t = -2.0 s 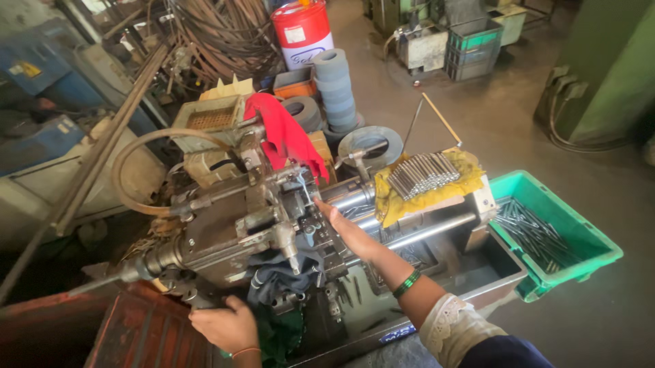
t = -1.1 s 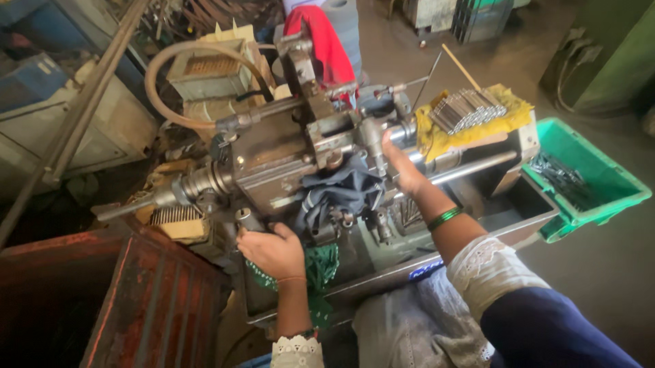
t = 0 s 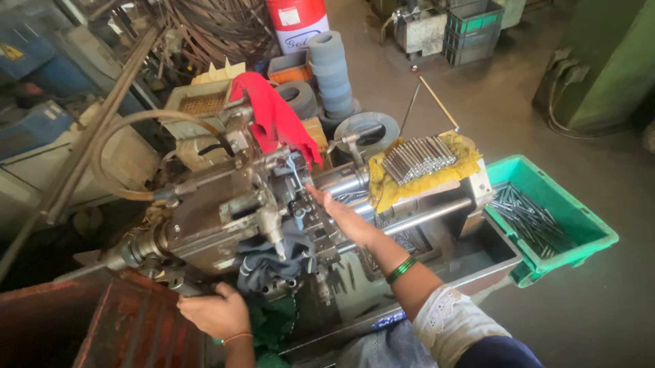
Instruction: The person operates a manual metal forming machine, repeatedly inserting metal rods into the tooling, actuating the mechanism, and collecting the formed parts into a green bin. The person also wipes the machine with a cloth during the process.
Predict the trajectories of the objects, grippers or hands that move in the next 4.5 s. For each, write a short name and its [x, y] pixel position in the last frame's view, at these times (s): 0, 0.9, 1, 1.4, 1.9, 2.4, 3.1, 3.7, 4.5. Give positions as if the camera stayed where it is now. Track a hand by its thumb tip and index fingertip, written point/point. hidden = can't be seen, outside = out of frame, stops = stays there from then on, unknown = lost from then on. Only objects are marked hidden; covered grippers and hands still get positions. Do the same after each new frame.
dark machine lever handle: [192, 289] [190, 289] [193, 288] [192, 288] [185, 293] [187, 296] [177, 302] [177, 298] [194, 286]
left hand: [219, 287]/[186, 294] [217, 285]/[178, 298] [220, 288]/[188, 295] [220, 287]/[186, 290] [218, 293]/[176, 306] [218, 293]/[176, 309] [213, 300]/[171, 318] [213, 301]/[169, 315] [222, 282]/[186, 294]
right hand: [328, 194]/[307, 186] [329, 196]/[309, 189] [330, 195]/[310, 189] [329, 195]/[310, 189] [329, 195]/[311, 187] [327, 196]/[308, 187] [323, 197]/[307, 192] [325, 194]/[308, 191] [407, 134]/[402, 129]

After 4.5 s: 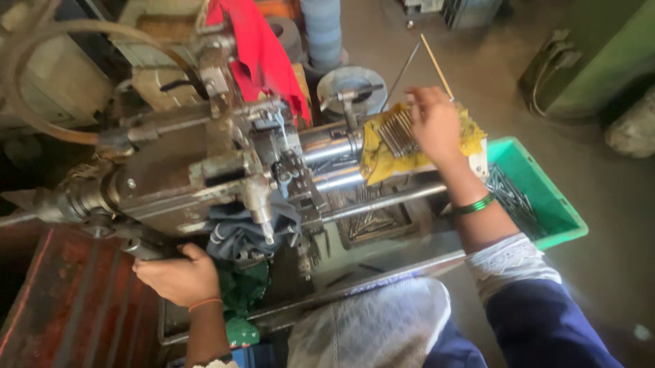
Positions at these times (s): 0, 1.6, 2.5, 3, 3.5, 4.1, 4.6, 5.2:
right hand: [413, 102]/[408, 94] [390, 247]/[391, 248] [396, 245]/[396, 248] [391, 245]/[389, 245] [389, 243]/[388, 242] stops

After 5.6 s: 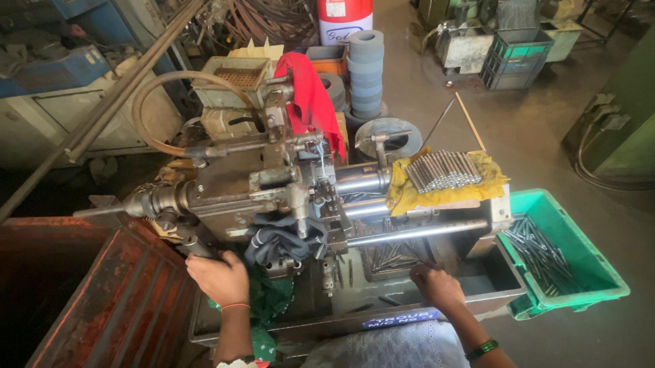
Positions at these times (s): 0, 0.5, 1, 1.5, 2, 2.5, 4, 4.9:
short steel rod: hidden [382, 248] [331, 176] [329, 179] [341, 175] [332, 172] hidden hidden
left hand: [225, 253]/[195, 252] [228, 252]/[197, 250] [227, 252]/[197, 253] [228, 252]/[200, 253] [228, 251]/[199, 253] [229, 251]/[199, 252] [230, 270]/[202, 268] [339, 276]/[336, 293]
right hand: [413, 276]/[413, 273] [385, 252]/[387, 250] [335, 172]/[340, 175] [333, 175]/[338, 184] [359, 166]/[352, 168] [351, 172]/[345, 172] [345, 182]/[329, 175] [348, 181]/[330, 173]

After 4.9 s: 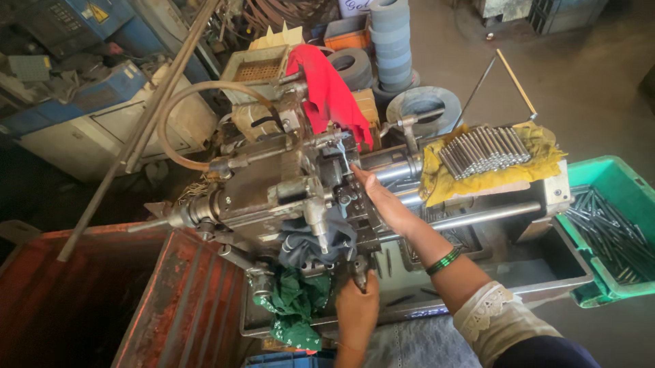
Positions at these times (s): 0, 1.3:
left hand: [372, 272]/[370, 288] [259, 250]/[245, 255]

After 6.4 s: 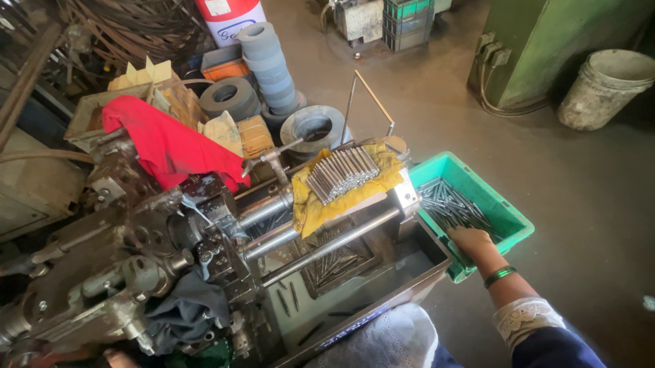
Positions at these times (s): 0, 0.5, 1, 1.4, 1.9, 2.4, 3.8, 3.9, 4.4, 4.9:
dark machine lever handle: hidden hidden hidden hidden [84, 367] [94, 359] [97, 351] [93, 352] [90, 356] [92, 361]
short steel rod: hidden hidden hidden hidden [391, 157] [354, 160] hidden hidden hidden hidden
right hand: [456, 237]/[449, 234] [455, 232]/[453, 229] [460, 228]/[457, 230] [460, 223]/[459, 222] [405, 166]/[407, 159] [362, 167]/[362, 159] [361, 232]/[356, 231] [344, 253]/[341, 248] [333, 289]/[335, 289] [329, 288]/[330, 283]

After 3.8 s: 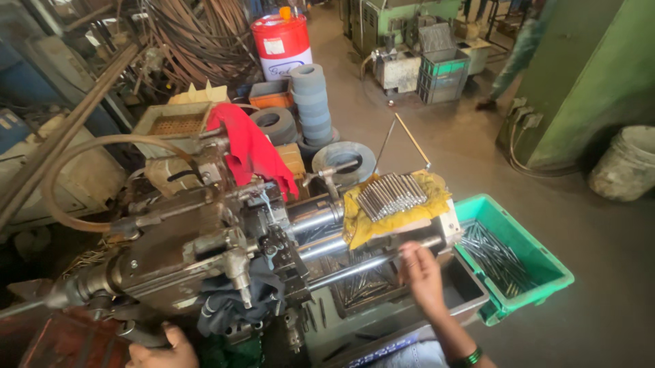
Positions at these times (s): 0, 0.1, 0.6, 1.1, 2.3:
right hand: [407, 251]/[401, 251] [386, 271]/[382, 267] [367, 308]/[368, 309] [363, 307]/[363, 303] [297, 216]/[300, 222]

